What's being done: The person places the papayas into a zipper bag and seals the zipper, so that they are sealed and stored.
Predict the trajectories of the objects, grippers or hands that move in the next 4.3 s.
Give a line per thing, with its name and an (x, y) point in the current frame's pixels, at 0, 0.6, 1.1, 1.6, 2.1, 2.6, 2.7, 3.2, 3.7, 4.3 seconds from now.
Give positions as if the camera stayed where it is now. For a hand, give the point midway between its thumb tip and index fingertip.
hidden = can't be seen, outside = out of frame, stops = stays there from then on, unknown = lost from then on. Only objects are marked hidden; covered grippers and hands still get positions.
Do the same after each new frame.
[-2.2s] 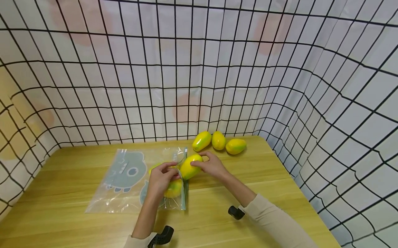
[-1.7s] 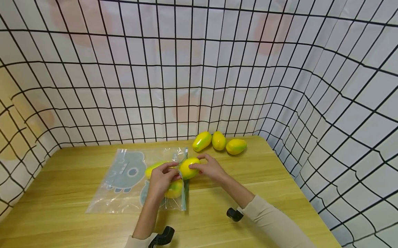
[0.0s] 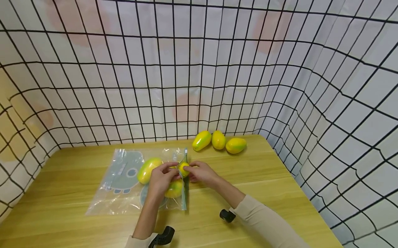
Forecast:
yellow papaya: (182, 169) (180, 169) (177, 169) (172, 168) (168, 169) stops
right hand: (188, 166) (188, 165) (186, 165) (186, 167) (188, 165) (195, 162) (196, 161) (204, 158) (212, 151) (230, 147)

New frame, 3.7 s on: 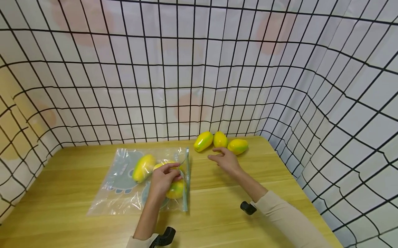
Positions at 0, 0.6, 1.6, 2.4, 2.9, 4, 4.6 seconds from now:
right hand: (213, 152) (231, 148) (241, 141) (239, 142) (239, 144) stops

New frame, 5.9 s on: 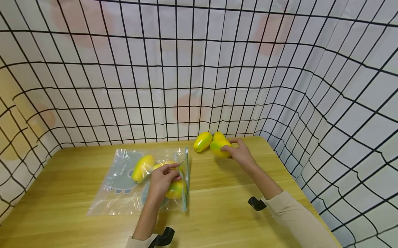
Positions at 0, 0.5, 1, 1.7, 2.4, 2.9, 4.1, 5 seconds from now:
yellow papaya: (166, 169) (166, 169) (166, 169) (162, 169) (155, 169) (151, 171) (147, 169) (144, 169)
yellow papaya: (221, 148) (205, 161) (197, 170) (193, 172) (189, 172) (186, 172) (181, 170) (179, 169)
yellow papaya: (144, 169) (144, 169) (144, 169) (141, 168) (134, 166) (130, 167) (128, 167) (125, 167)
right hand: (227, 144) (212, 155) (204, 165) (200, 168) (195, 169) (193, 169) (187, 168) (186, 168)

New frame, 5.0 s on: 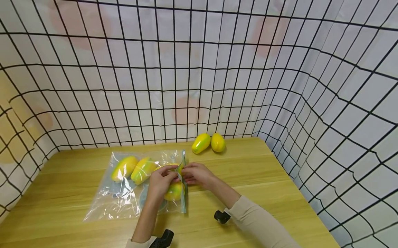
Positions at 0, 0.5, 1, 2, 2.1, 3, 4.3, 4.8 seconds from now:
right hand: (185, 169) (188, 167) (204, 157) (222, 140) (221, 139) (219, 139) (221, 141) (225, 139)

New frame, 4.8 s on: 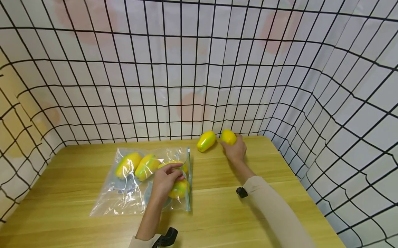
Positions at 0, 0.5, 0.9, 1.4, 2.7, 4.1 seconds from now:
yellow papaya: (228, 138) (229, 137) (224, 137) (214, 147) (205, 177) (197, 182)
yellow papaya: (177, 188) (177, 188) (177, 188) (177, 188) (177, 188) (168, 189)
right hand: (231, 138) (232, 136) (227, 136) (219, 144) (212, 170) (204, 176)

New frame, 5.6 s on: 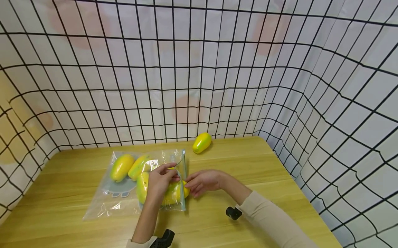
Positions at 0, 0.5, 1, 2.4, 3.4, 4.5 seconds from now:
yellow papaya: (177, 192) (171, 194) (165, 195) (162, 195) stops
yellow papaya: (146, 187) (142, 190) (137, 191) stops
right hand: (188, 185) (186, 185) (183, 189) (198, 158) (205, 138) (204, 137)

